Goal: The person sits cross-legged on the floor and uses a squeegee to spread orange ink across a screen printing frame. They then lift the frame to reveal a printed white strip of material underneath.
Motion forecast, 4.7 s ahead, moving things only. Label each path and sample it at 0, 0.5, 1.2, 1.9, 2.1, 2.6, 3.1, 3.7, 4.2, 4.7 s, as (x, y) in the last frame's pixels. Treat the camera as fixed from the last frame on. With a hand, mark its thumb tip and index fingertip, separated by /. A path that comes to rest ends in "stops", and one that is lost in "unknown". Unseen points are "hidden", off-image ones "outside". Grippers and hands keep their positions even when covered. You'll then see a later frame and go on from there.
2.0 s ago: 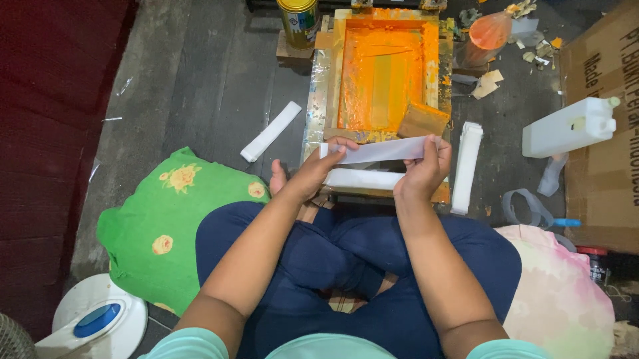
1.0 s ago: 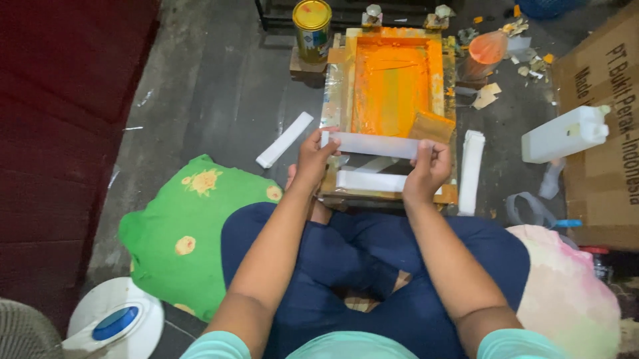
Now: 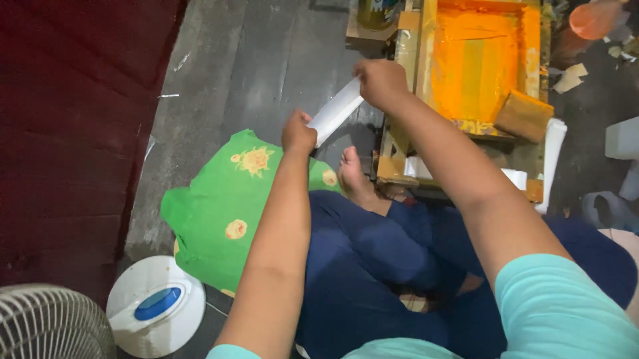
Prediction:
translucent white strip: (335, 108) (338, 122) (336, 121) (337, 123) (337, 124) (336, 124) (337, 123) (337, 123) stops
left hand: (305, 132)/(308, 123) (314, 140)/(318, 136) (316, 142)/(308, 130) (315, 143)/(310, 134) (315, 146)/(310, 135) (314, 145)/(309, 135) (315, 145)/(310, 134) (316, 147)/(311, 134) (316, 148)/(311, 133) (313, 141)/(308, 128)
right hand: (367, 79)/(358, 75) (359, 101)/(359, 98) (359, 117)/(351, 94) (362, 112)/(355, 94) stops

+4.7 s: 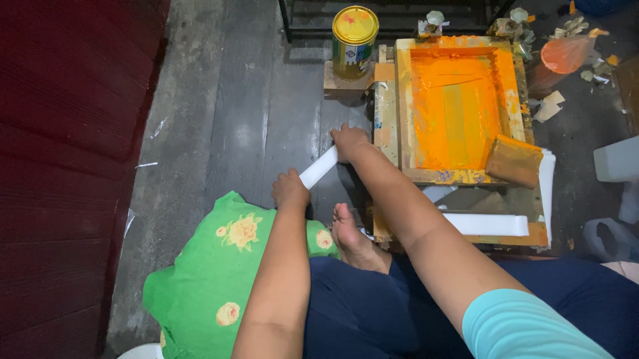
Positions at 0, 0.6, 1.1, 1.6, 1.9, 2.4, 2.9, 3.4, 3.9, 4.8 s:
translucent white strip: (321, 167) (322, 166) (322, 168) (322, 167) (322, 168) (320, 167) (320, 166) (331, 157) (310, 161) (310, 161)
left hand: (300, 192)/(294, 179) (305, 191)/(296, 179) (300, 189)/(293, 178) (301, 191)/(292, 181) (304, 191)/(292, 183) (300, 188)/(290, 178) (311, 179)/(289, 172) (314, 166)/(290, 157) (390, 180)/(368, 142) (428, 235)/(424, 196)
right hand: (345, 151)/(336, 135) (346, 152)/(336, 134) (346, 152)/(335, 134) (346, 149)/(336, 135) (346, 149)/(338, 135) (344, 151)/(335, 133) (335, 143)/(334, 126) (364, 171)/(353, 141) (469, 195)/(495, 157) (458, 229)/(447, 197)

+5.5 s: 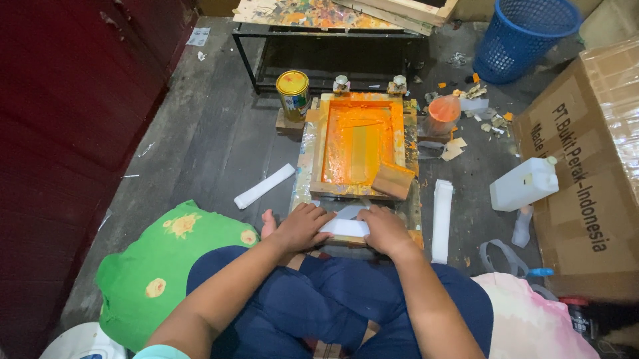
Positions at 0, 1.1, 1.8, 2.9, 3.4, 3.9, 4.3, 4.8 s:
left hand: (333, 235)/(335, 213) (332, 235)/(329, 215) (334, 237)/(333, 216) (330, 232)/(325, 229) (330, 234)/(326, 227) stops

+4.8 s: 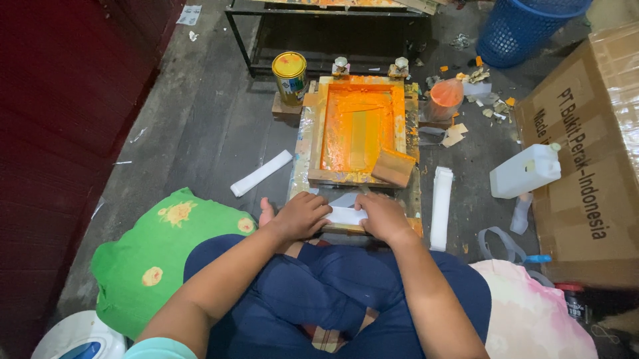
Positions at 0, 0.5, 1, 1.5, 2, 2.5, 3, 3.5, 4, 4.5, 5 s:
translucent white strip: (344, 214) (343, 215) (342, 215) (342, 214) (342, 215) (342, 214) (342, 213) (341, 212) (342, 187) (343, 171) (336, 179)
left hand: (330, 221)/(327, 210) (330, 222)/(328, 209) (330, 222)/(328, 207) (330, 221)/(326, 208) (331, 222)/(326, 209) (331, 224)/(325, 209) (333, 222)/(323, 211) (331, 217)/(322, 208) (314, 188)/(309, 180) (289, 168)/(301, 157) (288, 168)/(292, 174)
right hand: (362, 223)/(360, 211) (362, 223)/(362, 212) (362, 223)/(362, 215) (361, 223)/(360, 214) (362, 225)/(360, 214) (362, 226)/(363, 218) (361, 225)/(361, 216) (359, 224)/(360, 217) (372, 198)/(371, 193) (381, 170)/(375, 179) (341, 182)/(341, 191)

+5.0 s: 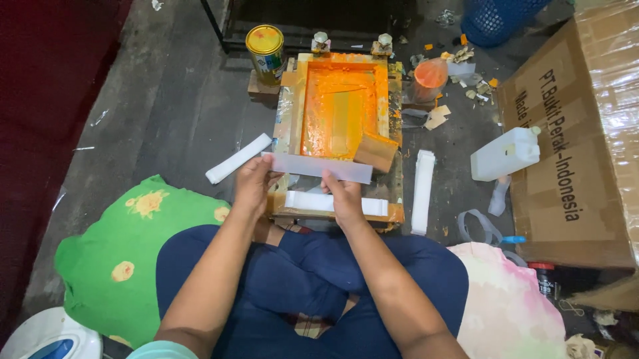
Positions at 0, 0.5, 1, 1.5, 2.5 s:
translucent white strip: (318, 168) (355, 174) (352, 174) (332, 168) (324, 162)
left hand: (268, 156)/(272, 162) (310, 181)/(308, 187) (298, 172)/(298, 191) (274, 162)/(281, 187) (267, 162)/(279, 183)
right hand: (323, 171)/(324, 181) (306, 176)/(309, 189) (328, 168)/(328, 176) (344, 164)/(345, 162) (369, 156)/(366, 147)

